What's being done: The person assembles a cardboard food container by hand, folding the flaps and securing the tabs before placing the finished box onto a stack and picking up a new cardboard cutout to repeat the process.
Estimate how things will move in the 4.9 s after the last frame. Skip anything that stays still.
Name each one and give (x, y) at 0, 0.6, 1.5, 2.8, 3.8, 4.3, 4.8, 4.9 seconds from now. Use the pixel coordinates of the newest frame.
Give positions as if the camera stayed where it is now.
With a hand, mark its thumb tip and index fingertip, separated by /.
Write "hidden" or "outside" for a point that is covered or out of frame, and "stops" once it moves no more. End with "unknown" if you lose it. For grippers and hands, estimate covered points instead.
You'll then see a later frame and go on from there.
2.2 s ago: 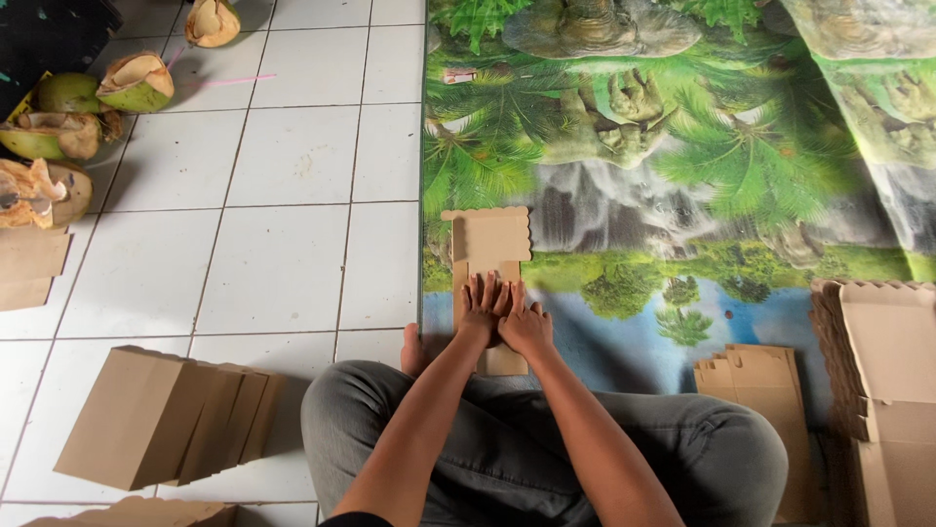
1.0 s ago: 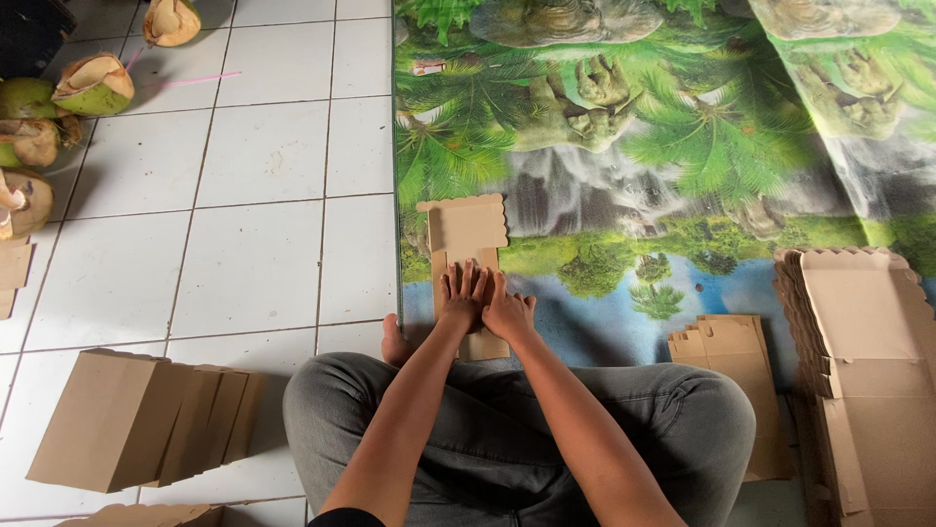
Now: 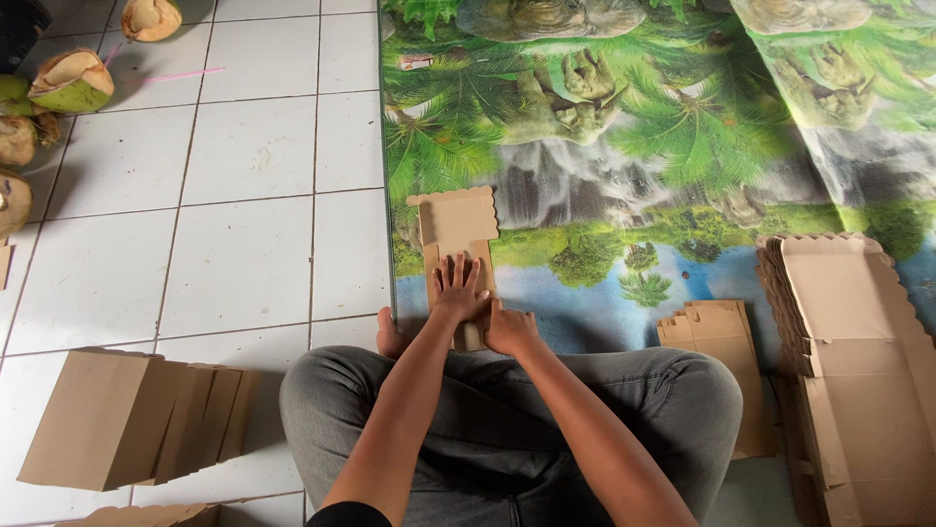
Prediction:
left hand: (489, 292)/(477, 260) (489, 291)/(474, 261) (492, 291)/(481, 260) (492, 302)/(489, 256) (487, 295)/(489, 252) (466, 266)/(475, 247) (493, 295)/(486, 254) (496, 294)/(487, 254)
right hand: (491, 330)/(495, 302) (485, 336)/(487, 304) (490, 276)/(506, 236) (463, 238)/(494, 216) (454, 260)/(484, 239) (455, 261)/(486, 235) (458, 243)/(487, 217) (458, 235)/(487, 211)

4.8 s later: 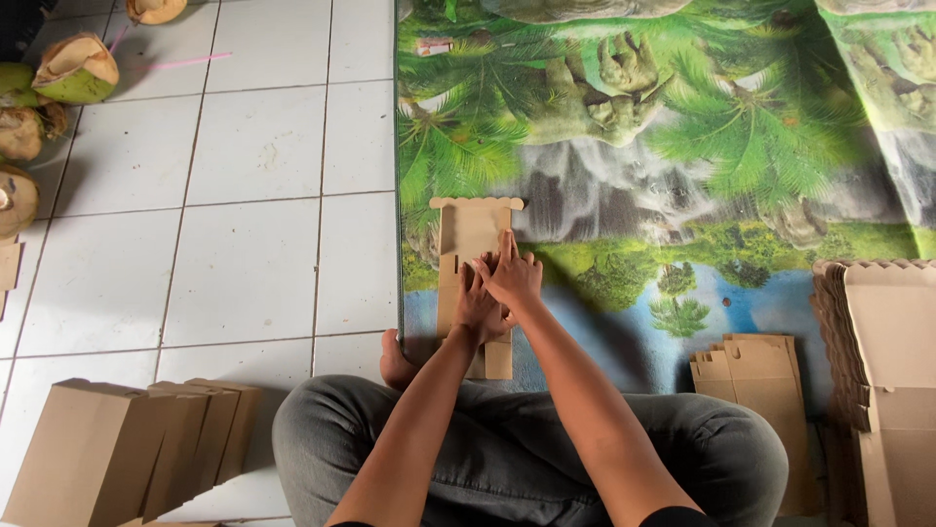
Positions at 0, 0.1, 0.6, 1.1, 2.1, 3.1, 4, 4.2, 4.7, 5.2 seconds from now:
left hand: (511, 316)/(505, 270) (514, 316)/(506, 270) (515, 314)/(506, 268) (528, 326)/(520, 280) (516, 312)/(508, 270) (417, 330)/(405, 299) (425, 330)/(429, 325) (421, 324)/(427, 318) (442, 357)/(437, 317) (451, 322)/(442, 326)
right hand: (474, 260)/(508, 230) (475, 251)/(508, 223) (475, 238)/(507, 213) (471, 281)/(503, 252) (473, 236)/(504, 216) (539, 368)/(548, 338) (509, 385)/(517, 345) (509, 374)/(520, 345) (514, 364)/(528, 311) (550, 366)/(574, 308)

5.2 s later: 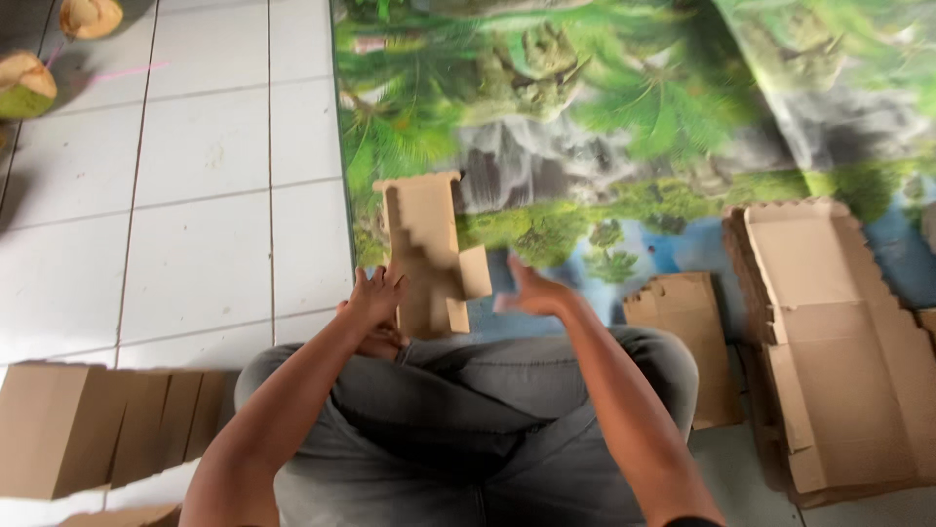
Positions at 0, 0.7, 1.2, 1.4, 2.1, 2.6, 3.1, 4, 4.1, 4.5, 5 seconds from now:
left hand: (402, 284)/(394, 289) (395, 289)/(398, 270) (410, 321)/(404, 291) (399, 313)/(401, 282) (469, 311)/(455, 299) (473, 305)/(464, 305) (469, 307)/(460, 303) (447, 303)/(450, 301) (450, 301)/(451, 298) (449, 297)/(446, 302) (449, 292)/(447, 296)
right hand: (491, 306)/(511, 259) (455, 291)/(467, 282) (472, 292)/(480, 300) (471, 291)/(478, 288) (472, 296)/(469, 287) (461, 293)/(467, 291) (478, 295)/(482, 289) (452, 300)/(467, 292) (452, 299)/(465, 293) (462, 297)/(467, 289) (454, 293)/(460, 289)

